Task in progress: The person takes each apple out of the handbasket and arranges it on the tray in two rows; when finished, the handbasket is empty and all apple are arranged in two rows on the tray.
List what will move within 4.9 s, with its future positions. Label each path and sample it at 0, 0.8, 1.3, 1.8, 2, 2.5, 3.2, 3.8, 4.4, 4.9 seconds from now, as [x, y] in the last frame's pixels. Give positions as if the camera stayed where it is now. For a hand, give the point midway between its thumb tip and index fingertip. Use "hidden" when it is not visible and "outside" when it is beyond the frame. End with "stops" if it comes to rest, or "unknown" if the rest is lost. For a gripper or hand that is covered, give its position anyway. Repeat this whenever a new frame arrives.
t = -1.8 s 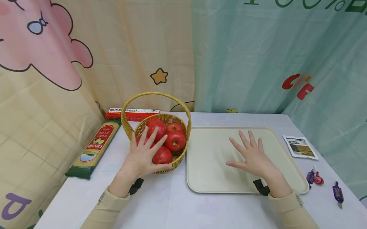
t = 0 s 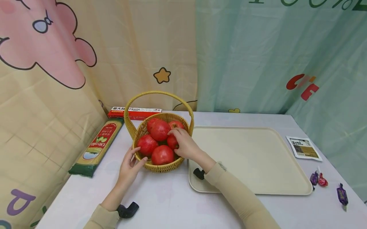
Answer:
red apple: [175, 141] [175, 141] [175, 141] [175, 137] [188, 134] [213, 130] [206, 135] stops
right hand: [170, 143] [171, 144] [171, 144] [170, 138] [186, 129] [213, 122] [208, 123] [204, 110] [164, 126] [158, 132]

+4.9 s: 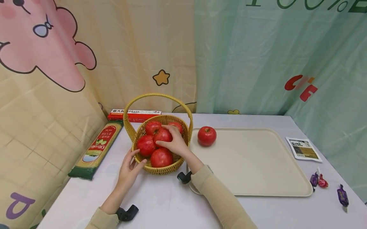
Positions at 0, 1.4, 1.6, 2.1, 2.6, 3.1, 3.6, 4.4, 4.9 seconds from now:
red apple: [163, 137] [223, 122] [232, 122] [236, 132] stops
right hand: [157, 134] [222, 120] [231, 120] [236, 127] [242, 128] [235, 106] [175, 126] [153, 157] [153, 159]

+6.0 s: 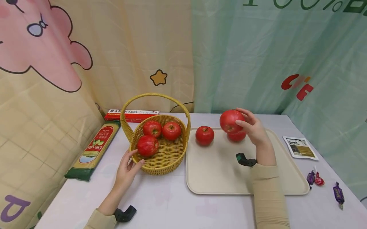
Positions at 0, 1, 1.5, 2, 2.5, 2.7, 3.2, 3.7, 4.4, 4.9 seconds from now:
red apple: [232, 122] [263, 132] stops
red apple: [147, 146] [147, 146] [147, 146] [147, 146] [147, 146] [147, 146] [147, 146] [148, 147] [155, 149] [173, 149]
right hand: [235, 114] [262, 128] [261, 130] [259, 108] [182, 119] [159, 130] [141, 143] [142, 148] [150, 150] [169, 149]

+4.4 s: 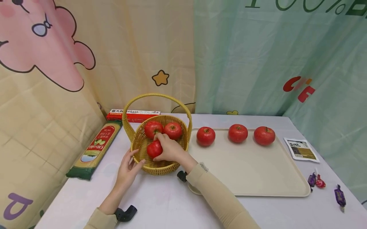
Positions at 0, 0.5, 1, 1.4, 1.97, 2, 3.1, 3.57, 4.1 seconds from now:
red apple: [156, 149] [173, 149] [204, 154] [205, 164] [203, 170] stops
red apple: [173, 131] [173, 131] [173, 131] [173, 131] [173, 131] [173, 131] [171, 132] [168, 139] [163, 153]
right hand: [151, 150] [170, 149] [200, 154] [202, 167] [195, 150] [193, 147] [159, 129] [159, 137] [158, 155]

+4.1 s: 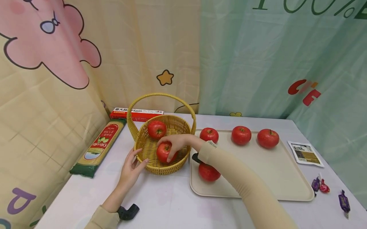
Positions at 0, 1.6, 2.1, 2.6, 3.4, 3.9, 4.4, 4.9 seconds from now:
red apple: [166, 153] [246, 164] stops
red apple: [157, 130] [157, 130] [157, 130] [157, 130] [155, 130] [149, 144] [162, 148] [245, 149]
right hand: [161, 154] [242, 165] [225, 139] [159, 132] [148, 133] [145, 145] [155, 149] [240, 146]

